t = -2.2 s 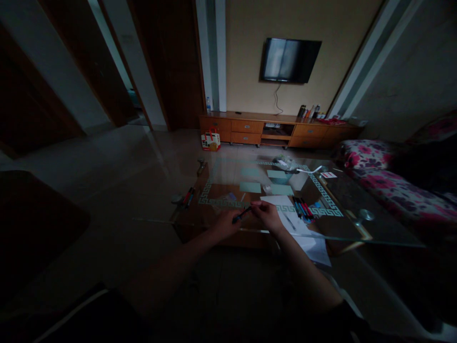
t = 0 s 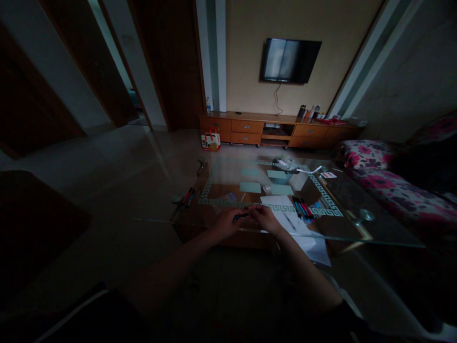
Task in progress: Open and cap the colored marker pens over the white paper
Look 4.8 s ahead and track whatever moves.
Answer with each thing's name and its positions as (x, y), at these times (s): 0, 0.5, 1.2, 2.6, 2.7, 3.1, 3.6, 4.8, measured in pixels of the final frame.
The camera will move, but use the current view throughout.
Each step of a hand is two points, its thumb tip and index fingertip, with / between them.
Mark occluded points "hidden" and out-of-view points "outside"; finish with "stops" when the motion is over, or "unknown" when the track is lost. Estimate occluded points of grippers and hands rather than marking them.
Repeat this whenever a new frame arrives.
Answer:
left hand: (244, 218)/(247, 217) (247, 221)/(248, 216) (246, 222)/(248, 218) (242, 220)/(242, 221) (241, 220)/(241, 221) (238, 220)/(240, 221) (237, 218)/(240, 219) (234, 217)/(241, 212)
right hand: (249, 208)/(248, 212) (247, 213)/(246, 211) (246, 214)/(245, 211) (254, 217)/(244, 208) (253, 218)/(243, 207) (251, 218)/(242, 206) (250, 217)/(241, 207) (249, 208)/(249, 207)

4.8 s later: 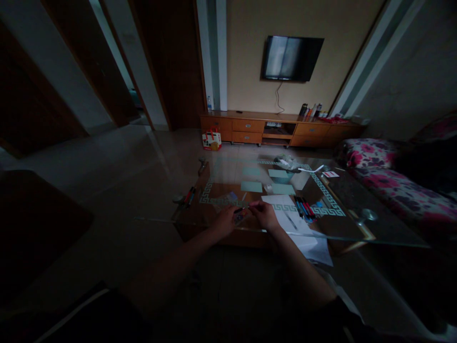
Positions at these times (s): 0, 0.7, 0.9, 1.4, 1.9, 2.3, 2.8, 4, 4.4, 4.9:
left hand: (235, 216)/(242, 211) (236, 216)/(244, 211) (236, 216)/(244, 211) (236, 217)/(244, 212) (243, 216)/(245, 214) (246, 219)/(245, 215) (245, 215)/(243, 215) (240, 211)/(240, 214) stops
right hand: (250, 207)/(250, 206) (248, 210)/(247, 209) (247, 211)/(246, 209) (246, 213)/(244, 210) (245, 212)/(245, 216) (244, 211)/(246, 222) (248, 207)/(246, 216) stops

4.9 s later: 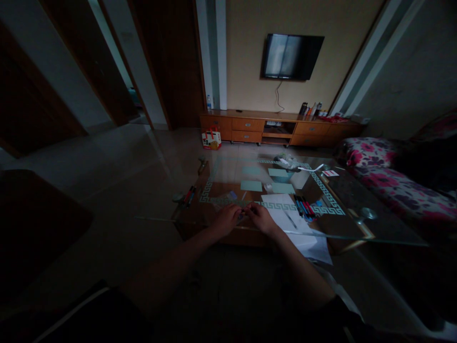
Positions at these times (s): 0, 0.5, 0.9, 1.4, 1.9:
left hand: (241, 211)/(244, 213) (242, 215)/(245, 213) (243, 216)/(244, 215) (245, 216)/(244, 214) (245, 223)/(251, 211)
right hand: (246, 209)/(246, 213) (246, 209)/(245, 215) (246, 209)/(244, 215) (246, 208)/(247, 213) (259, 197)/(258, 200)

